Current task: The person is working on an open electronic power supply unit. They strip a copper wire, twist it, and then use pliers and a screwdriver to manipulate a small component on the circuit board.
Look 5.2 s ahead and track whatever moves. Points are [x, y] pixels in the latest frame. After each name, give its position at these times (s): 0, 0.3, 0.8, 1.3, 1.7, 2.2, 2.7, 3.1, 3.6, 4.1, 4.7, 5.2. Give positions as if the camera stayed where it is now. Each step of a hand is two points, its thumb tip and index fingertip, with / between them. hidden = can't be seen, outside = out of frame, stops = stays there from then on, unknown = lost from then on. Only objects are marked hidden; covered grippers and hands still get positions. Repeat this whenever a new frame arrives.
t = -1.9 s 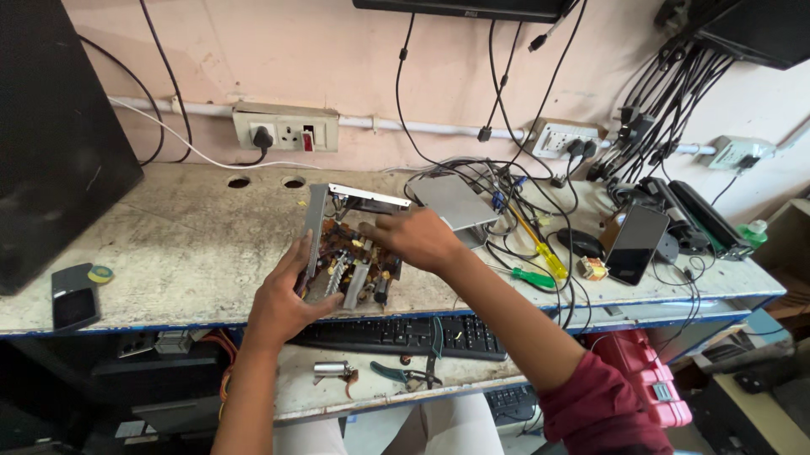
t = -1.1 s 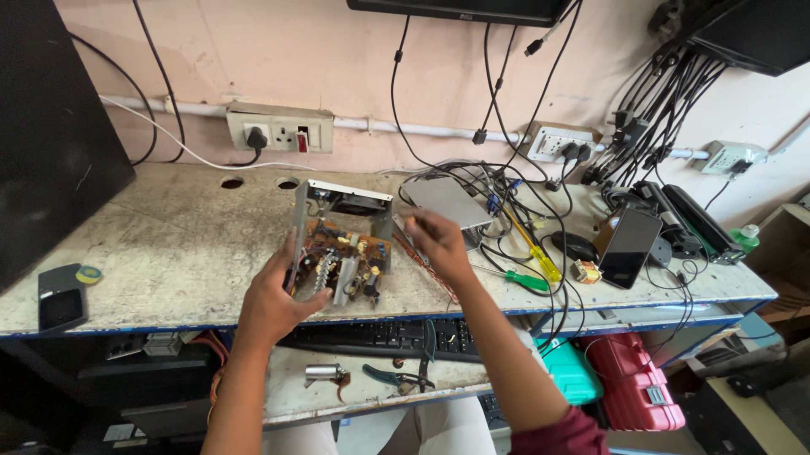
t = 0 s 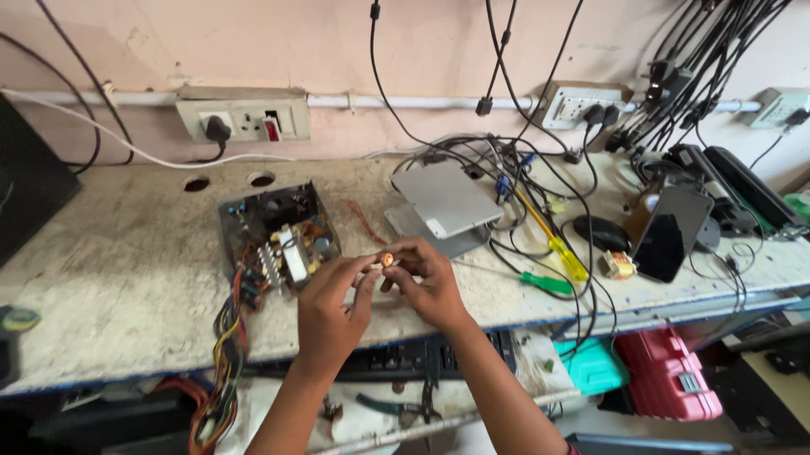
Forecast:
small copper coil: [387, 260] [387, 264] [369, 250] [368, 247] [369, 245] [376, 259] [367, 247] [366, 243] [364, 243] [372, 250] [388, 260] [387, 259]
teal-handled cutting pliers: [413, 402] [413, 402] [413, 402] [413, 402] [413, 402] [413, 402] [413, 402] [413, 402] [404, 416] [451, 274] [447, 272] [446, 282]
left hand: [373, 275]/[369, 257] [386, 263]/[387, 245] [375, 258]/[370, 248] [374, 253]/[372, 240] [375, 248]/[372, 237] [380, 260]/[380, 251] [374, 249]/[375, 239] [369, 243]/[375, 236] [366, 246]/[376, 241] [375, 248]/[383, 247] [389, 256]/[389, 263] [387, 254]/[388, 262]
right hand: [387, 270]/[389, 252] [396, 265]/[400, 252] [384, 273]/[385, 266] [375, 298]/[380, 289] [378, 298]/[383, 290] [382, 293]/[384, 282] [376, 295]/[384, 288] [383, 405]/[410, 347] [365, 412]/[423, 332] [417, 331]/[444, 233] [497, 278]/[451, 225] [491, 292]/[441, 243]

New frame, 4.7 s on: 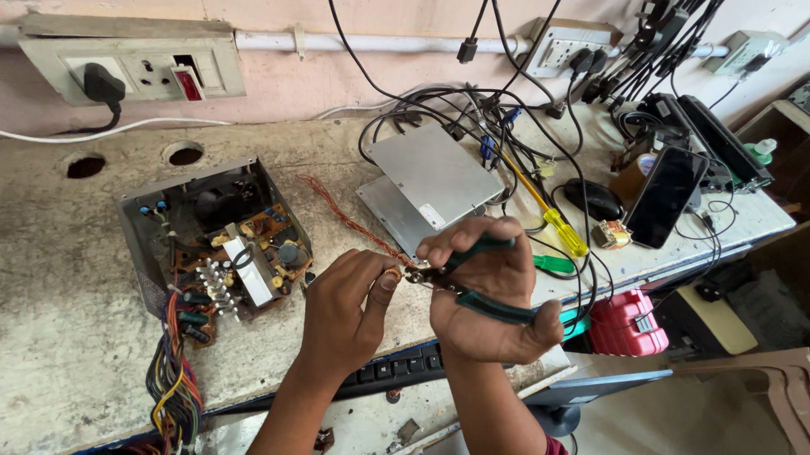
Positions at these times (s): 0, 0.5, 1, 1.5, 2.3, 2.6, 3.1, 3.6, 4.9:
teal-handled cutting pliers: [462, 276] [458, 289] [456, 294] [452, 258] [457, 268] [457, 268] [456, 271] [453, 270] [467, 258]
right hand: [564, 311]/[493, 235] [558, 333]/[484, 264] [541, 331]/[469, 277] [538, 259]/[475, 221] [539, 261]/[481, 242] [533, 247]/[487, 257] [535, 275]/[474, 246] [528, 279]/[466, 239] [540, 207]/[494, 214]

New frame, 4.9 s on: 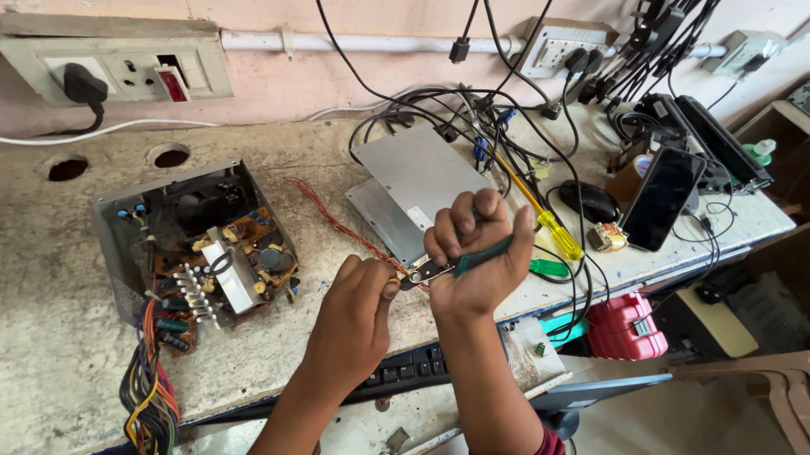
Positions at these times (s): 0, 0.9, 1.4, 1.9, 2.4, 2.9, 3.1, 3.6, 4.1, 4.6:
small copper coil: [394, 282] [402, 311] [381, 283] [384, 283] [413, 315] [406, 308] [405, 298] [344, 264] [356, 271] [364, 270]
teal-handled cutting pliers: [456, 263] [517, 256] [457, 338] [448, 379] [460, 278] [463, 285] [469, 292] [403, 317] [420, 280] [416, 278]
left hand: [393, 286]/[388, 287] [397, 304]/[394, 311] [384, 281]/[374, 296] [389, 290]/[378, 295] [407, 325]/[413, 317] [398, 307]/[412, 325] [396, 290]/[414, 314] [337, 266]/[359, 253] [348, 272]/[369, 252] [381, 284]/[371, 247]
right hand: [530, 210]/[484, 218] [615, 214]/[568, 213] [532, 403]/[477, 299] [468, 427]/[419, 337] [514, 203]/[474, 214] [530, 220]/[494, 229] [566, 248]/[511, 243] [357, 321]/[362, 232] [374, 266]/[375, 261] [379, 260]/[383, 259]

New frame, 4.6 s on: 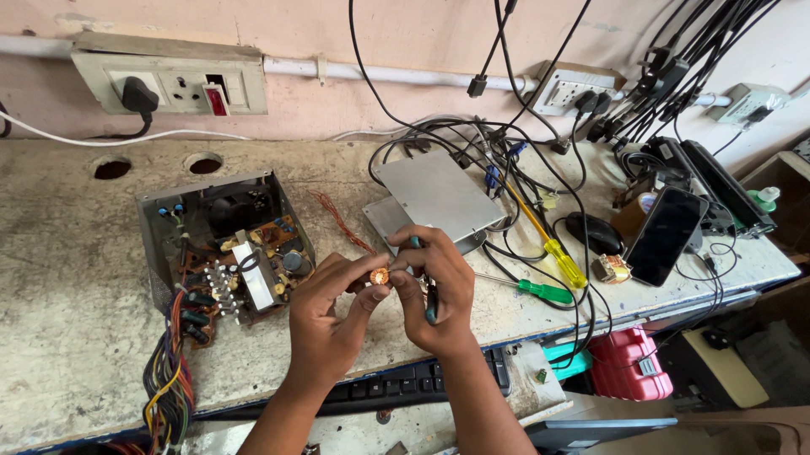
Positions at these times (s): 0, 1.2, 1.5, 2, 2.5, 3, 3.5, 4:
small copper coil: [380, 276] [400, 285] [401, 290] [406, 299] [415, 302] [404, 287] [380, 286] [383, 298]
teal-handled cutting pliers: [427, 286] [453, 277] [452, 281] [461, 289] [486, 289] [485, 291] [438, 348] [410, 353]
left hand: [394, 289]/[387, 255] [405, 304]/[407, 266] [403, 303]/[408, 269] [406, 312]/[415, 279] [416, 318]/[423, 286] [410, 308]/[409, 272] [392, 296]/[386, 270] [386, 303]/[393, 274]
right hand: [393, 267]/[398, 266] [534, 296]/[497, 218] [516, 306]/[492, 237] [545, 299]/[485, 266] [579, 269]/[528, 260] [593, 332]/[514, 256] [383, 365]/[425, 263] [387, 404]/[402, 309]

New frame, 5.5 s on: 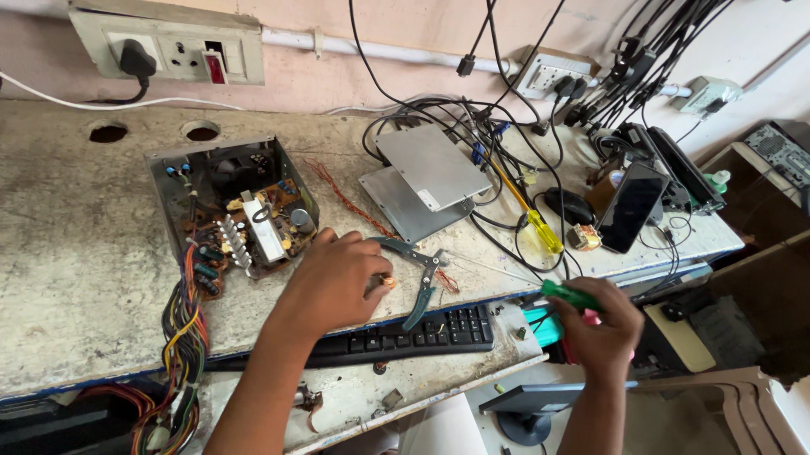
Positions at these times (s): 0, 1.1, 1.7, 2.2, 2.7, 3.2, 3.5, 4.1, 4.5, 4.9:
green-handled screwdriver: [544, 287] [420, 200] [422, 193] [383, 185] [422, 204] [450, 218] [427, 199] [413, 195] [428, 193] [412, 197]
left hand: [386, 291]/[382, 282] [344, 240]/[362, 205] [379, 301]/[383, 277] [381, 296]/[379, 285] [362, 301]/[379, 275] [379, 297]/[382, 282] stops
right hand: [552, 296]/[567, 280] [464, 189]/[450, 172] [456, 157]/[439, 174] [403, 130]/[380, 155] [365, 151]/[351, 148] [532, 167]/[519, 189] [502, 156]/[471, 178] [477, 181]/[448, 200] [490, 189]/[458, 203] [451, 156]/[429, 173]

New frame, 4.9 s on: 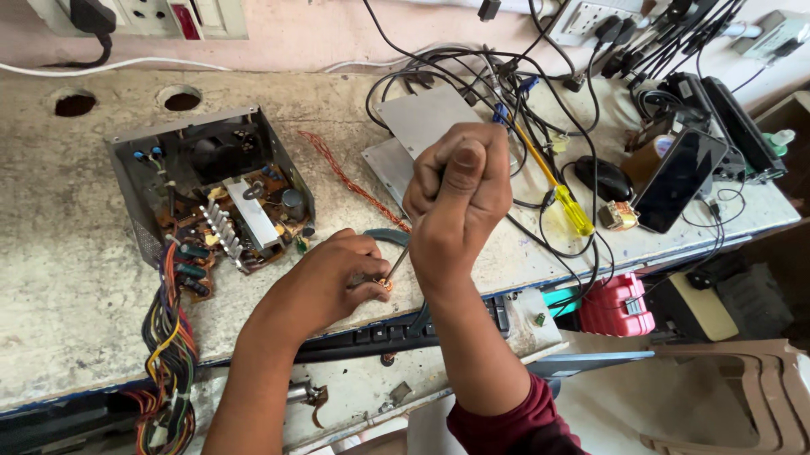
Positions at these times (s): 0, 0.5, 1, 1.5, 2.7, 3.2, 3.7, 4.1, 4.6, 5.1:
teal-handled cutting pliers: [415, 265] [415, 265] [415, 265] [415, 265] [446, 300] [425, 382] stops
green-handled screwdriver: [415, 236] [405, 226] [477, 239] [478, 226] hidden [414, 233] [424, 233] [422, 227] [414, 240] [429, 236]
right hand: [474, 144]/[442, 164] [464, 153]/[440, 188] [584, 182]/[547, 185] [613, 171]/[560, 176] [206, 315]/[230, 334] [480, 138]/[445, 169] [505, 137]/[471, 156] [500, 148]/[476, 191] [468, 127]/[440, 141] [490, 160]/[469, 211]

